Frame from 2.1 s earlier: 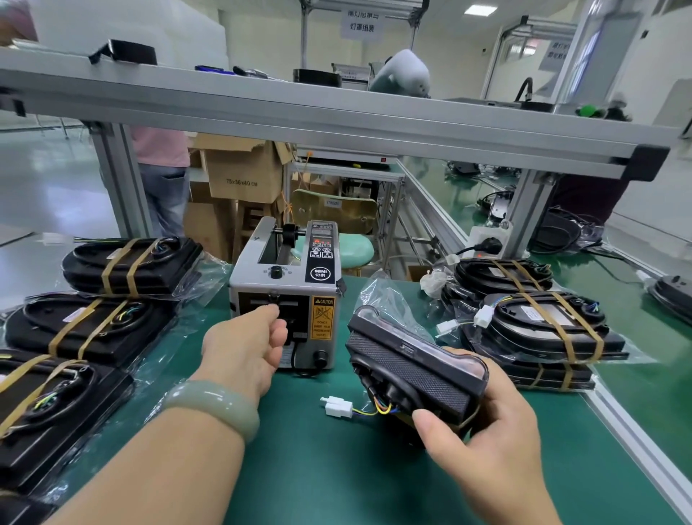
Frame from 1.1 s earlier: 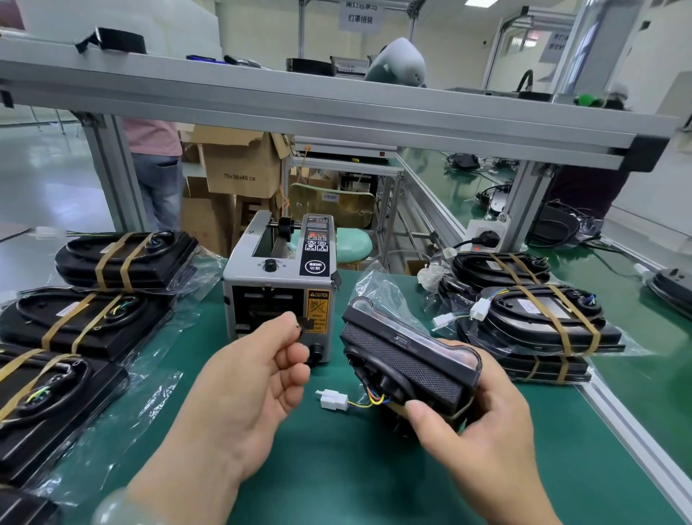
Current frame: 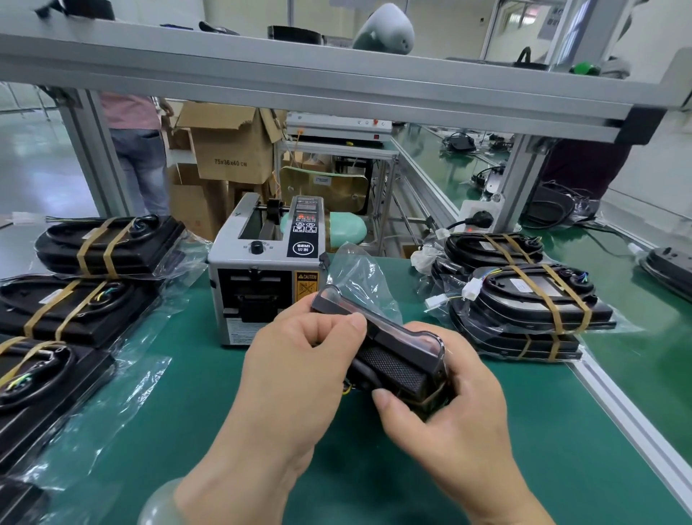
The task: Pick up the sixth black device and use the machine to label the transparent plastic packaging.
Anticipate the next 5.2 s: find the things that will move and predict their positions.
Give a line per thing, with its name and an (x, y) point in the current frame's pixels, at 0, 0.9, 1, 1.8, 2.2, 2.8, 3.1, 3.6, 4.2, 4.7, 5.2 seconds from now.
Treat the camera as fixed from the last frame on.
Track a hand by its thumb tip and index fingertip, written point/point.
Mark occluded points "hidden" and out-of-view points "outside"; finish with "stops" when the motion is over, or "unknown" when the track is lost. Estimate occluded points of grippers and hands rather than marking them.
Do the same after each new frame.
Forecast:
black lamp unit with red lens, clear film and rubber bands: (387, 352) (388, 355) (386, 354) (381, 363) (379, 387) (374, 390) (374, 389) (371, 392) (369, 392) (365, 391) (368, 386)
left hand: (358, 315)/(380, 349) (367, 311)/(351, 317) (365, 311)/(322, 297) (311, 300)/(317, 311) (251, 299)/(253, 304) (254, 285)/(256, 292) (255, 296)/(261, 301) (321, 372)/(336, 376) (326, 373)/(341, 373) (323, 369)/(334, 379) (340, 364)/(340, 338)
right hand: (377, 391)/(389, 330) (378, 390)/(394, 332) (378, 393)/(393, 333) (376, 399)/(389, 342) (366, 434)/(385, 382) (360, 450)/(379, 385) (360, 447)/(379, 382) (360, 451)/(379, 392) (357, 450)/(378, 392) (355, 447)/(376, 394) (357, 443)/(378, 400)

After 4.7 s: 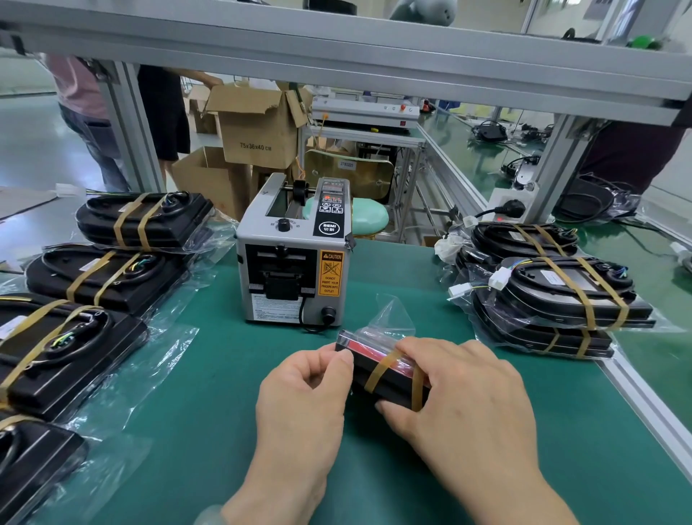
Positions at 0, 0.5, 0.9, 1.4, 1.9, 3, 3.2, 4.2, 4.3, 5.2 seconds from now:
black lamp unit with red lens, clear film and rubber bands: (386, 370) (389, 366) (390, 370) (390, 355) (384, 353) (376, 349) stops
left hand: (345, 347)/(356, 356) (362, 343)/(362, 317) (359, 343)/(371, 323) (306, 309)/(328, 299) (306, 300)/(329, 295) (275, 263)/(278, 270) (271, 265)/(275, 270) (351, 312)/(382, 332) (353, 312)/(383, 336) (352, 313)/(370, 344)
right hand: (374, 424)/(397, 375) (376, 420)/(399, 380) (385, 417)/(398, 364) (410, 416)/(411, 331) (441, 318)/(436, 319) (386, 398)/(390, 324) (389, 399)/(391, 328) (372, 388)/(387, 322) stops

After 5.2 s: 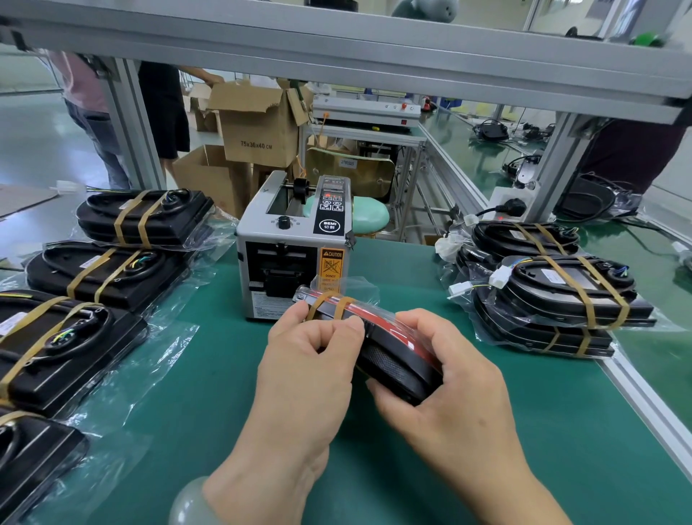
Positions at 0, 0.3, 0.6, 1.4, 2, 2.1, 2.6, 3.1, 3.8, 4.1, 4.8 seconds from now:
black lamp unit with red lens, clear film and rubber bands: (377, 345) (379, 345) (382, 348) (401, 343) (396, 353) (400, 355) (397, 355) (398, 347) (400, 340) (393, 345) (406, 339)
left hand: (352, 311)/(370, 341) (357, 311)/(374, 335) (371, 316)/(363, 325) (396, 316)/(387, 272) (358, 298)/(365, 311) (351, 291)/(372, 307) (343, 276)/(385, 295) (342, 294)/(368, 308) (282, 264)/(286, 270) (278, 259)/(281, 269) (314, 271)/(314, 289)
right hand: (368, 386)/(385, 323) (369, 385)/(386, 319) (368, 384)/(387, 321) (383, 384)/(403, 318) (407, 394)/(419, 316) (406, 394)/(421, 315) (485, 319)/(424, 301) (462, 334)/(469, 261) (376, 370)/(415, 292) (373, 374)/(403, 303) (382, 363)/(420, 295)

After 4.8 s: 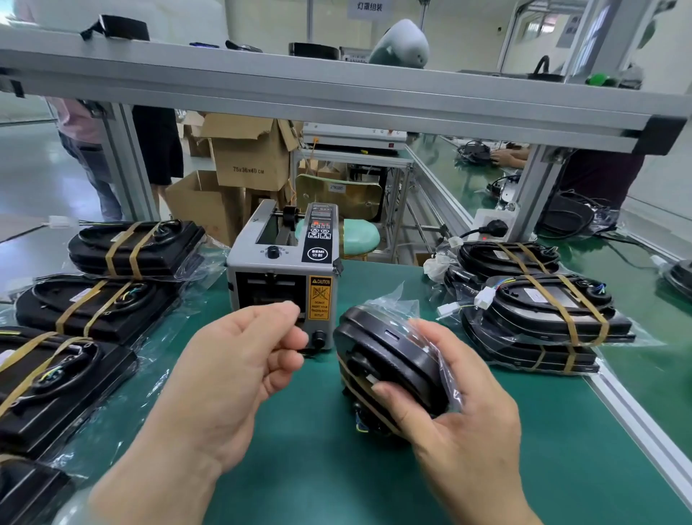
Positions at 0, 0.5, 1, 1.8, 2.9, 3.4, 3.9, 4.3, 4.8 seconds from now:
black lamp unit with red lens, clear film and rubber bands: (391, 366) (409, 356) (403, 359) (402, 359) (391, 365) stops
left hand: (301, 302)/(301, 320) (269, 287)/(273, 295) (260, 296)/(266, 302) (273, 290)/(277, 295) (360, 344)/(373, 358) (360, 341)/(373, 359) (356, 343)/(374, 357) (365, 341)/(376, 356) (364, 342)/(371, 362)
right hand: (369, 391)/(403, 322) (388, 373)/(420, 317) (387, 375)/(417, 321) (382, 380)/(411, 321) (373, 384)/(396, 323) stops

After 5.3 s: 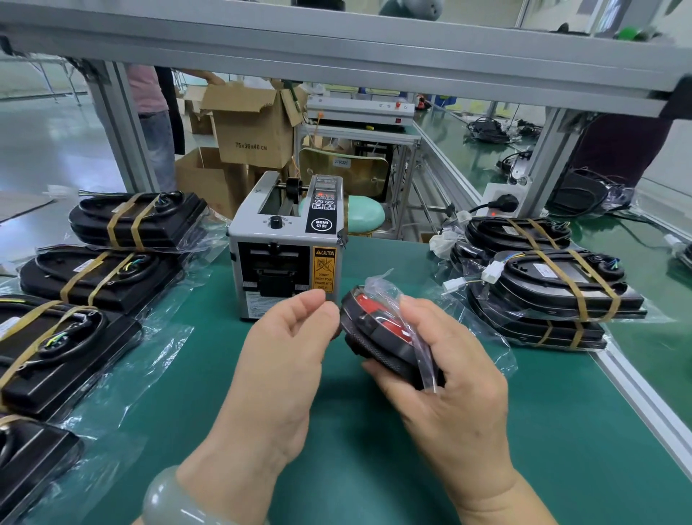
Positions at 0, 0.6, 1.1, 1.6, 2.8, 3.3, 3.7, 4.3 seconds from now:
black lamp unit with red lens, clear film and rubber bands: (387, 337) (393, 336) (382, 340) (375, 358) (362, 351) (360, 350) (364, 339) (374, 338)
left hand: (341, 302)/(332, 288) (391, 331)/(385, 265) (365, 370)/(352, 294) (359, 302)/(355, 298) (271, 266)/(273, 271) (269, 264)/(271, 268) (305, 296)/(318, 309) (365, 334)/(378, 340)
right hand: (371, 354)/(394, 297) (370, 359)/(401, 284) (398, 373)/(393, 305) (400, 417)/(391, 328) (381, 416)/(369, 336) (378, 409)/(372, 338) (381, 403)/(382, 330) (374, 406)/(385, 326)

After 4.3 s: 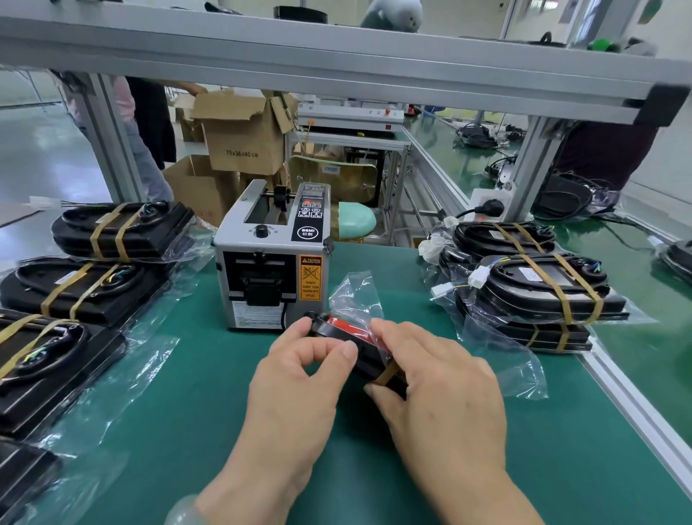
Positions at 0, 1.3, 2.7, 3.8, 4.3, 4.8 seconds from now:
left hand: (351, 342)/(364, 348) (351, 344)/(364, 344) (348, 346)/(367, 355) (351, 347)/(360, 348) (367, 341)/(304, 308) (377, 350)/(351, 307)

